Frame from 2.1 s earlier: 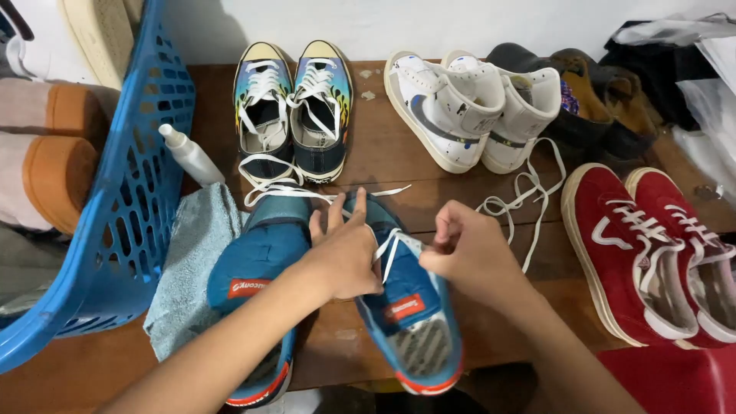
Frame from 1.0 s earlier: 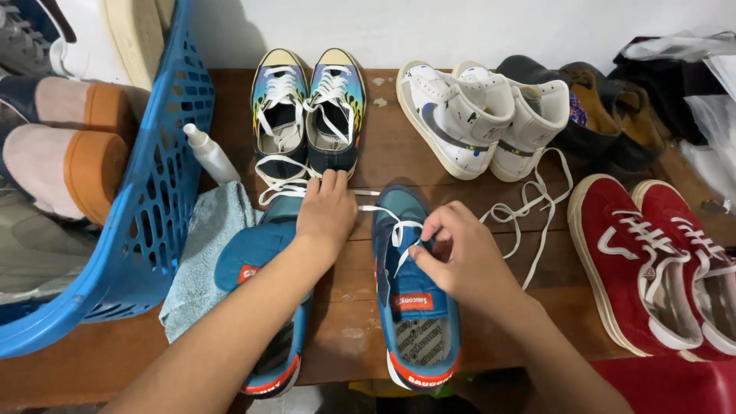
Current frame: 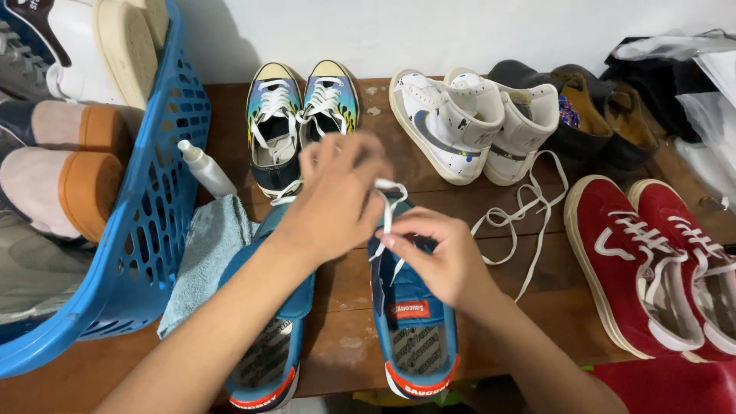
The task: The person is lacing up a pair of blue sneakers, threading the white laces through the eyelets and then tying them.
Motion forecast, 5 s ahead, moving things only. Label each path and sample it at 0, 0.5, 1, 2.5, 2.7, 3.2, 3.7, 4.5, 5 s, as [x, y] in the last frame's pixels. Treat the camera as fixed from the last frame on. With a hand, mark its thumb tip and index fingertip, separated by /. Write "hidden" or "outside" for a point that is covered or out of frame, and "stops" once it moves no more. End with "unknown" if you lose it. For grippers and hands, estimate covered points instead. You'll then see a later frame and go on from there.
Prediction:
blue Saucony sneaker: [412, 296] [412, 296] [406, 291] [402, 296] [402, 297] [401, 297] [400, 298] [413, 319] [419, 308]
white shoelace of the blue sneaker: [389, 212] [400, 222] [375, 228] [358, 217] [357, 219] [364, 222] [364, 226] [393, 232] [422, 244]
left hand: [370, 197]/[385, 186] [390, 246]/[401, 236] [374, 230]/[362, 215] [366, 232]/[357, 217] [368, 231]/[358, 215] [374, 238]/[365, 227] [375, 241]/[366, 235] [365, 310]/[404, 252] [375, 297]/[391, 270]
right hand: [382, 237]/[376, 233] [401, 218]/[398, 210] [402, 249]/[389, 243] [385, 251]/[394, 240] [387, 251]/[395, 243] [386, 249]/[396, 241] [383, 259]/[391, 242] [416, 286]/[407, 281] [463, 304]/[447, 283]

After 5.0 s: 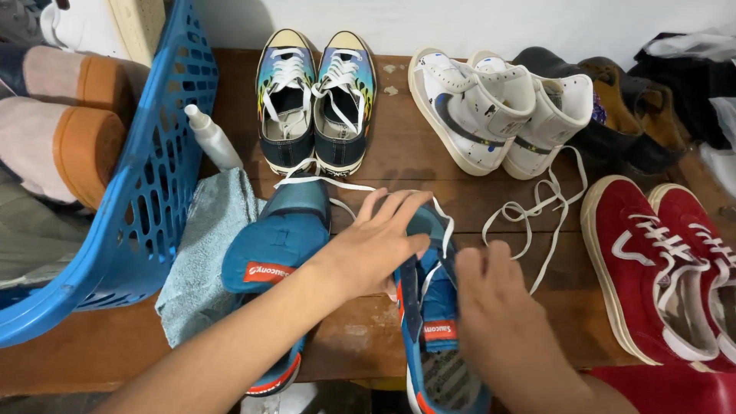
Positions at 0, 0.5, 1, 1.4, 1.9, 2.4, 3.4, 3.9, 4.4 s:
blue Saucony sneaker: [435, 301] [470, 269] [447, 273] [432, 259] [426, 255] [432, 256] [439, 237] [456, 230] [449, 235]
white shoelace of the blue sneaker: [444, 236] [447, 239] [447, 239] [430, 269] [421, 267] [434, 252] [446, 220] [475, 192] [459, 218]
left hand: [385, 286]/[405, 259] [428, 330]/[441, 225] [434, 334]/[411, 240] [433, 313]/[400, 249] [432, 301]/[399, 232] [416, 316]/[372, 266] [422, 302]/[400, 220] [436, 310]/[405, 234] [404, 329]/[380, 253]
right hand: [479, 300]/[464, 277] [528, 252]/[501, 231] [452, 218]/[442, 214] [452, 254]/[454, 258] [429, 272]/[431, 269] [439, 236]/[435, 247] [454, 205]/[452, 203] [493, 157]/[492, 148] [434, 299]/[455, 309]

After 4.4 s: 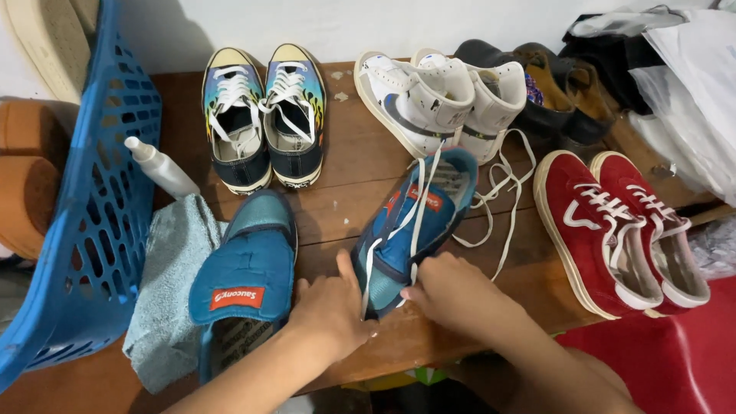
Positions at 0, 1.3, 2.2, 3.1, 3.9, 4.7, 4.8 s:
blue Saucony sneaker: [411, 230] [403, 233] [416, 224] [379, 247] [372, 238] [371, 244] [370, 244]
white shoelace of the blue sneaker: [416, 213] [412, 224] [433, 193] [378, 195] [378, 181] [366, 181] [373, 180]
left hand: [379, 328]/[347, 258] [392, 322]/[378, 231] [401, 306]/[369, 232] [393, 326]/[356, 284] [396, 326]/[339, 233] [389, 310]/[337, 238] [388, 308]/[338, 239]
right hand: [404, 294]/[427, 300] [401, 243]/[407, 230] [461, 141]/[457, 146] [378, 237]/[374, 240] [374, 135]/[397, 151] [379, 195]/[388, 219] [379, 168]/[391, 186]

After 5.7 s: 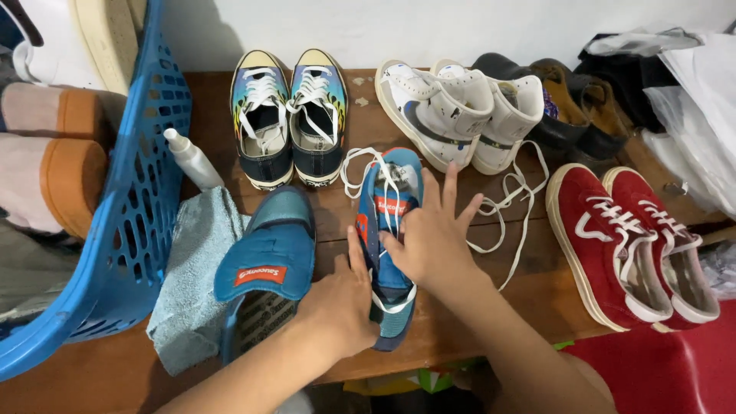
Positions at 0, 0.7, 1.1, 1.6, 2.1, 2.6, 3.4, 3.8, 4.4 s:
white shoelace of the blue sneaker: [389, 201] [380, 194] [386, 214] [388, 216] [385, 216] [385, 209] [386, 217] [384, 206] [382, 205]
left hand: [373, 333]/[350, 228] [391, 330]/[354, 242] [337, 279]/[361, 267] [360, 261]/[380, 258] [369, 275]/[380, 267] [361, 279]/[375, 272] [375, 277]/[386, 268] [397, 266]/[382, 277] [393, 274]/[387, 278]
right hand: [382, 236]/[406, 250] [378, 197]/[389, 209] [398, 284]/[407, 278] [405, 269]/[400, 277] [404, 289]/[408, 280] [391, 282]/[416, 276] [424, 288]/[420, 282] [415, 283]/[419, 281] [406, 272]/[415, 277]

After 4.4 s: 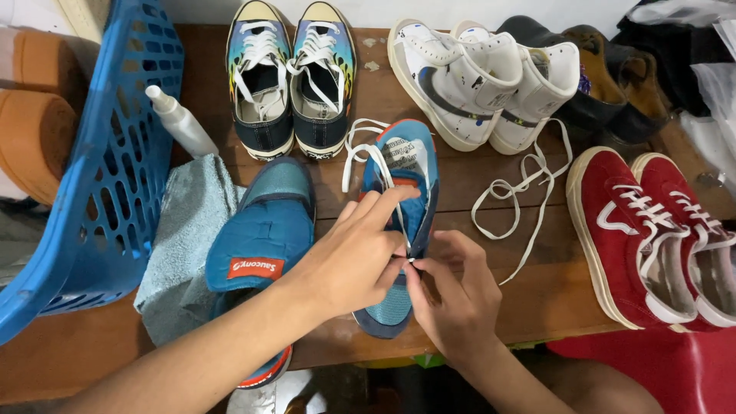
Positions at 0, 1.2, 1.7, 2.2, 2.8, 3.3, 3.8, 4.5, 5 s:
white shoelace of the blue sneaker: [389, 184] [393, 186] [391, 188] [391, 188] [391, 203] stops
left hand: [396, 260]/[389, 265] [397, 252]/[392, 256] [400, 258]/[393, 259] [391, 263]/[387, 263] [371, 261]/[382, 249] [372, 250]/[376, 263] [365, 263]/[382, 251] [369, 258]/[379, 266] [378, 257]/[383, 264]
right hand: [412, 259]/[421, 266] [404, 271]/[422, 270] [424, 261]/[420, 260] [431, 274]/[430, 270] [418, 264]/[422, 263] [415, 267]/[412, 265] [415, 264]/[418, 264] [436, 270]/[429, 264] [414, 265]/[424, 267]

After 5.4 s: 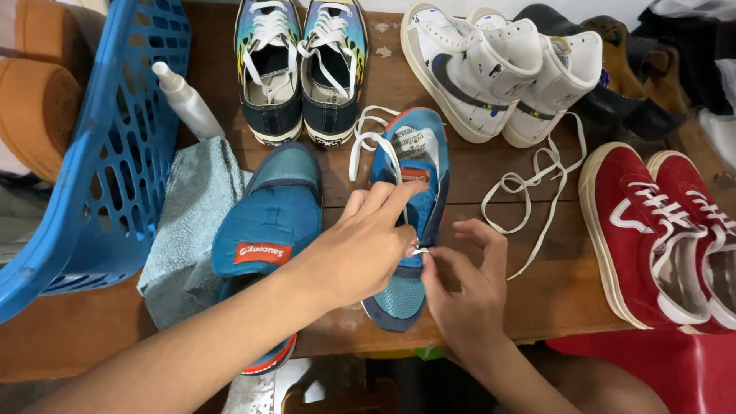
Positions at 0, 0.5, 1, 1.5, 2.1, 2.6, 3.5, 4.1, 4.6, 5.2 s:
blue Saucony sneaker: [414, 216] [409, 219] [410, 218] [408, 219] [406, 219] [408, 219] [411, 216] [405, 219] [401, 214] [398, 216]
white shoelace of the blue sneaker: [398, 182] [398, 192] [401, 198] [401, 201] [400, 204] [401, 202] [393, 160] [395, 194] stops
left hand: [383, 249]/[388, 258] [397, 265]/[393, 247] [396, 260]/[394, 247] [386, 261]/[386, 252] [378, 244]/[379, 249] [360, 240]/[380, 247] [389, 266]/[388, 263] [375, 262]/[379, 266] [368, 264]/[364, 274] [367, 274]/[373, 276]
right hand: [428, 252]/[431, 251] [421, 255]/[412, 256] [423, 275]/[417, 260] [417, 259]/[412, 260] [416, 257]/[418, 254] [433, 271]/[431, 260] [416, 259]/[420, 256] [441, 219]/[428, 224] [399, 243]/[407, 253] [400, 235]/[415, 248]

